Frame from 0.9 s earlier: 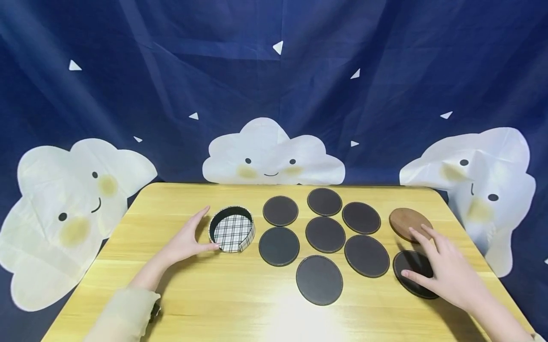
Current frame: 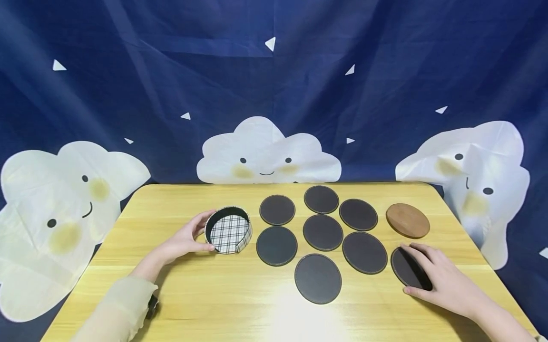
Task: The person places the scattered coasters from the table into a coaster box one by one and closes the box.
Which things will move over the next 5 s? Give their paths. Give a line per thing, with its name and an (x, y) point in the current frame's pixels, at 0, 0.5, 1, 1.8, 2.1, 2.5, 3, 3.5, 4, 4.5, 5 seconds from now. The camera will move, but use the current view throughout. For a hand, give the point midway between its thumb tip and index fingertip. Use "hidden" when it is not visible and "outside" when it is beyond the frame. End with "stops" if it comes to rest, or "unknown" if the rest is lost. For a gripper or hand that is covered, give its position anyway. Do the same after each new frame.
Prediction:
dark round leather coaster: (414, 269) (414, 268) (414, 269) (413, 268) (413, 268) (411, 266) (378, 247) (337, 231) (305, 221) (276, 215) (248, 216)
right hand: (401, 269) (404, 269) (404, 270) (400, 271) (400, 270) (399, 269) (369, 247) (328, 231) (295, 221) (268, 216) (240, 218)

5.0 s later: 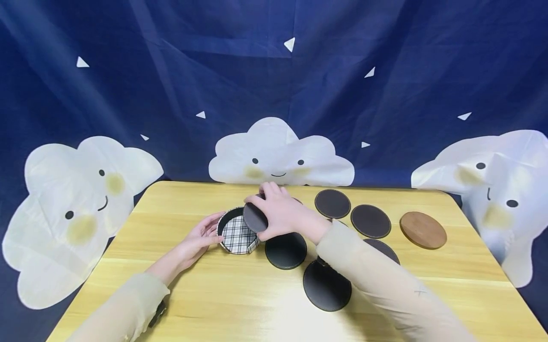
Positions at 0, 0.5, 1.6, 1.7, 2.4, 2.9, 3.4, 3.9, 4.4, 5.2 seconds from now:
dark round leather coaster: (259, 217) (239, 223) (234, 232) (234, 232) (235, 233) stops
right hand: (251, 219) (231, 227) (226, 235) (226, 235) (227, 234) (235, 225) (257, 209) (268, 210) (270, 214) (272, 215)

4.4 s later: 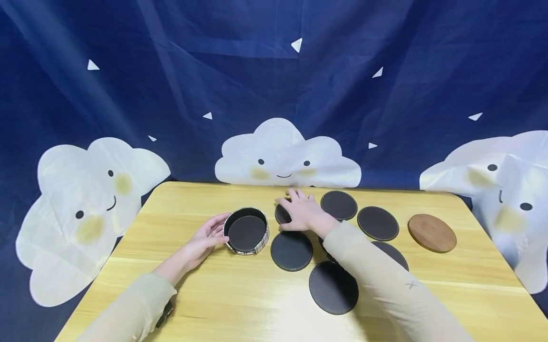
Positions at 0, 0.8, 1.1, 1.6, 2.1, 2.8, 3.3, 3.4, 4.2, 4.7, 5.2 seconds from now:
dark round leather coaster: (289, 214) (290, 213) (290, 213) (288, 210) (280, 207) (264, 212) (250, 220) (247, 223) (242, 232) stops
right hand: (275, 215) (277, 216) (278, 216) (277, 212) (269, 208) (253, 215) (238, 224) (235, 226) (228, 233) stops

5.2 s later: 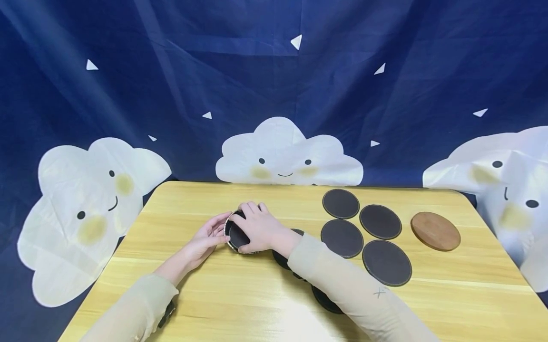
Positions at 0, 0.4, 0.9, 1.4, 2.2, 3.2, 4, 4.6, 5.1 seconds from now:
black round leather coaster: (283, 257) (283, 257) (283, 257) (283, 257) (283, 257) (283, 257) (294, 248) stops
right hand: (231, 236) (232, 236) (236, 235) (250, 238) (276, 248) (280, 259) (279, 259) (282, 256) (282, 252)

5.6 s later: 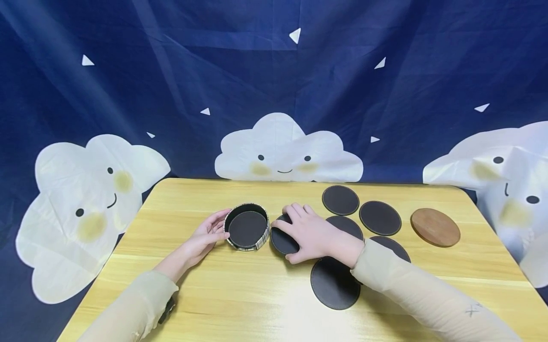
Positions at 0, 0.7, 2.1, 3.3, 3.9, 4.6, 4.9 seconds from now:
black round leather coaster: (290, 236) (270, 227) (242, 223) (243, 228) stops
right hand: (278, 242) (259, 233) (231, 228) (231, 230) (235, 231) (247, 237) (257, 244)

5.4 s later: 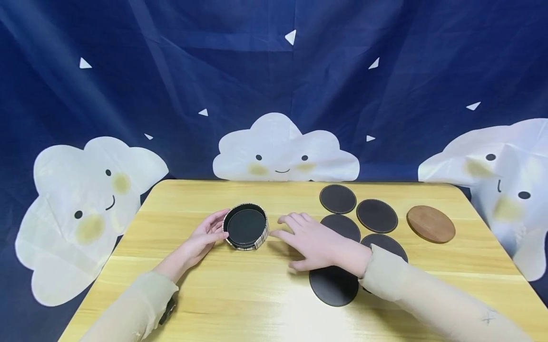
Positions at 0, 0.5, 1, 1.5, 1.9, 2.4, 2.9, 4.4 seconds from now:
dark round leather coaster: (333, 283) (333, 283) (333, 283) (333, 283) (333, 283) (337, 279) (337, 277) (306, 236)
right hand: (278, 251) (301, 259) (316, 273) (319, 284) (319, 287) (320, 288) (319, 287) (290, 247)

